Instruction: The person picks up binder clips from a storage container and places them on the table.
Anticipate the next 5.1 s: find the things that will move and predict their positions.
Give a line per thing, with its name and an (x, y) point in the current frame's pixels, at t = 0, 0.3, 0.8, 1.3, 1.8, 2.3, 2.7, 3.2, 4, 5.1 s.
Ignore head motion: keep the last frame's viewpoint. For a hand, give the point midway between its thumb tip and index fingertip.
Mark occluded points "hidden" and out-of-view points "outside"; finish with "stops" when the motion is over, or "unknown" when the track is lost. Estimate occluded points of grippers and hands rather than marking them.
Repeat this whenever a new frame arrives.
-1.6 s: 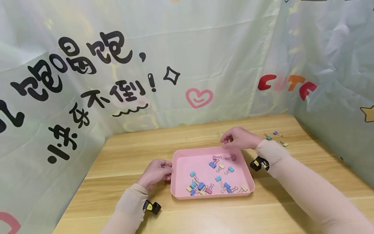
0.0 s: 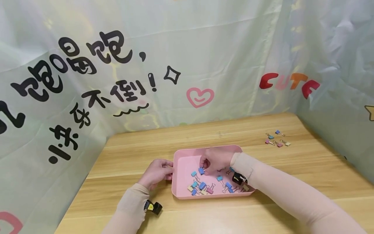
blue binder clip: (202, 171) (199, 169) (205, 148) (231, 130) (249, 134) (253, 134) stops
right hand: (206, 173) (205, 171) (210, 150) (235, 132) (254, 136) (258, 136) (255, 128) (239, 124) (224, 129) (211, 144)

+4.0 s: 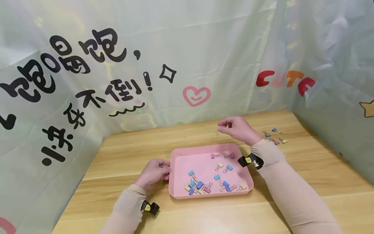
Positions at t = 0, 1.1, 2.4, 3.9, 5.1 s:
teal binder clip: (191, 173) (191, 173) hidden (220, 139) (262, 145)
right hand: (221, 128) (208, 143) (193, 178) (223, 141) (266, 147)

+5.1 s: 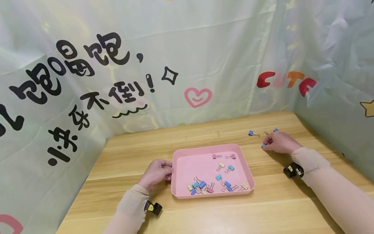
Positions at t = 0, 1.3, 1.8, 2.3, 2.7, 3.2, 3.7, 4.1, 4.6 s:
blue binder clip: (202, 184) (202, 184) (202, 184) (202, 184) (201, 185) (198, 186) (198, 176) (207, 157) (243, 137)
right hand: (267, 148) (228, 141) (208, 159) (207, 180) (204, 187) (203, 187) (203, 176) (213, 158) (249, 139)

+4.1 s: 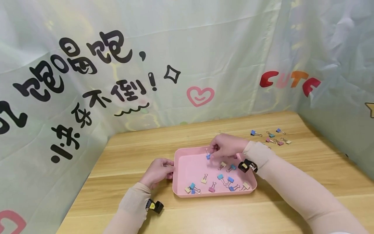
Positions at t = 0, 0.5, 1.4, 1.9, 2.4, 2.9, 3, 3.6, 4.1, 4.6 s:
blue binder clip: (209, 157) (245, 137) (285, 153) stops
right hand: (215, 158) (252, 139) (294, 155) (285, 150) (259, 148) (239, 151) (238, 151) (241, 155) stops

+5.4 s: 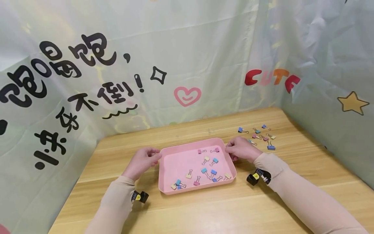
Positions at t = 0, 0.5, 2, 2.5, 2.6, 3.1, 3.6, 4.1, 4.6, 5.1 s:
pink binder clip: (200, 151) (200, 151) (200, 151) (200, 152) (199, 150) (174, 136) (154, 140) (146, 151) (146, 154) (146, 154)
left hand: (164, 154) (181, 143) (203, 154) (203, 154) (202, 153) (178, 140) (157, 143) (148, 153) (148, 157) (148, 158)

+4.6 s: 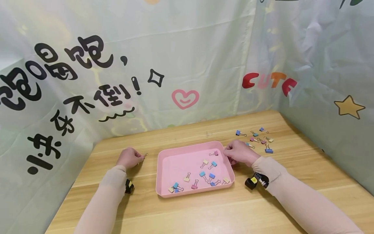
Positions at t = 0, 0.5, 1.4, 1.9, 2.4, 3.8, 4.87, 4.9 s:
yellow binder clip: (205, 162) (205, 162) (205, 162) (205, 162) (205, 162) (204, 162) (179, 141) (177, 141)
left hand: (145, 160) (145, 161) (156, 146) (174, 145) (193, 150) (207, 163) (182, 143) (181, 143)

